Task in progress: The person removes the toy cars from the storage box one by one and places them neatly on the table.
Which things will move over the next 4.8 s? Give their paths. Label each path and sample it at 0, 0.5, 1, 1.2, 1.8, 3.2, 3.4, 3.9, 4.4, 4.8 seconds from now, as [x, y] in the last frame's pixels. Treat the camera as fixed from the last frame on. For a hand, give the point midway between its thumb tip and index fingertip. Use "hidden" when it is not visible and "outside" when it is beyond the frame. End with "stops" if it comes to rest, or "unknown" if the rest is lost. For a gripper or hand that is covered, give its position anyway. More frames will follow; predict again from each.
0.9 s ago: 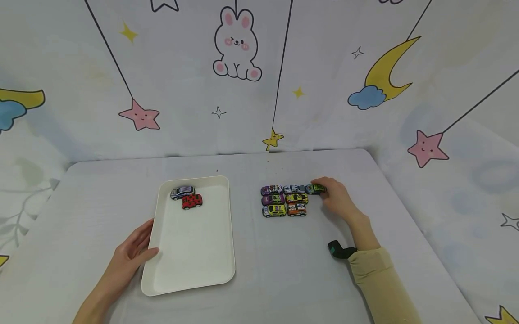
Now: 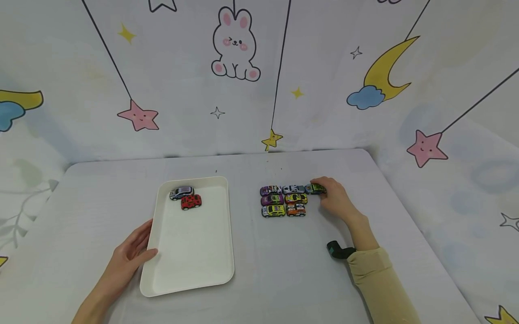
red toy car: [191, 202] [191, 202] [191, 202] [191, 202] [191, 202] [188, 203] [190, 205] [193, 212] [198, 213] [201, 213]
right hand: [320, 189] [319, 188] [304, 186] [289, 189] [238, 196] [193, 206] [195, 206] [200, 214] [204, 217] [206, 217]

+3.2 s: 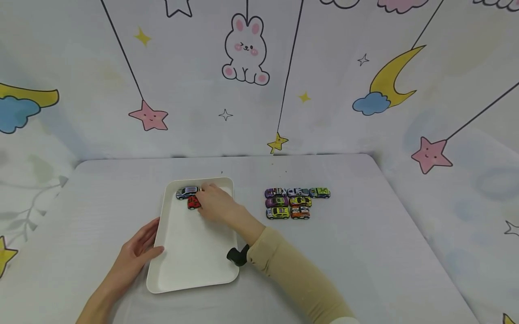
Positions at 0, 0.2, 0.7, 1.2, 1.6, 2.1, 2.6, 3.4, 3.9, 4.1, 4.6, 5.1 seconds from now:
red toy car: [195, 202] [196, 204] [200, 212] [204, 213] [207, 213] [210, 212] [216, 209] [258, 199] [285, 200] [294, 200] [315, 200] [322, 202]
right hand: [199, 206] [201, 205] [206, 213] [211, 217] [213, 216] [214, 215] [219, 209] [263, 201] [292, 201] [301, 201] [324, 201] [330, 202]

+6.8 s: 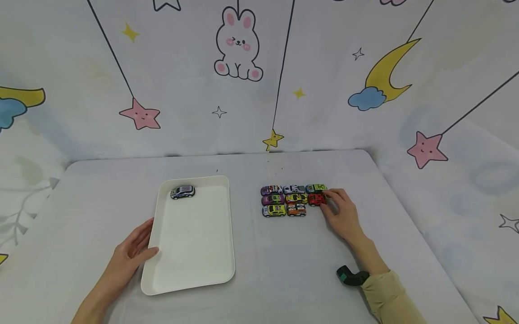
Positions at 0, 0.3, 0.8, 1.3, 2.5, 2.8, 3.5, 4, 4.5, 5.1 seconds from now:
silver and blue toy car: [182, 192] [182, 192] [182, 192] [182, 192] [183, 194] [184, 197] [190, 205] [197, 212] [199, 213] [205, 212]
right hand: [325, 200] [317, 192] [256, 188] [209, 191] [187, 196] [191, 199] [199, 206] [207, 211] [209, 213] [213, 214]

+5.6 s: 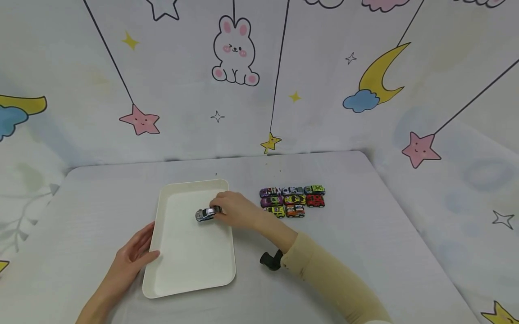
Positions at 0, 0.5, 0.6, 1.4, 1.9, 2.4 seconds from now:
silver and blue toy car: [208, 213] [220, 209] [225, 210] [278, 207] [301, 210] [319, 210]
right hand: [213, 214] [226, 209] [230, 209] [282, 207] [311, 211] [327, 211]

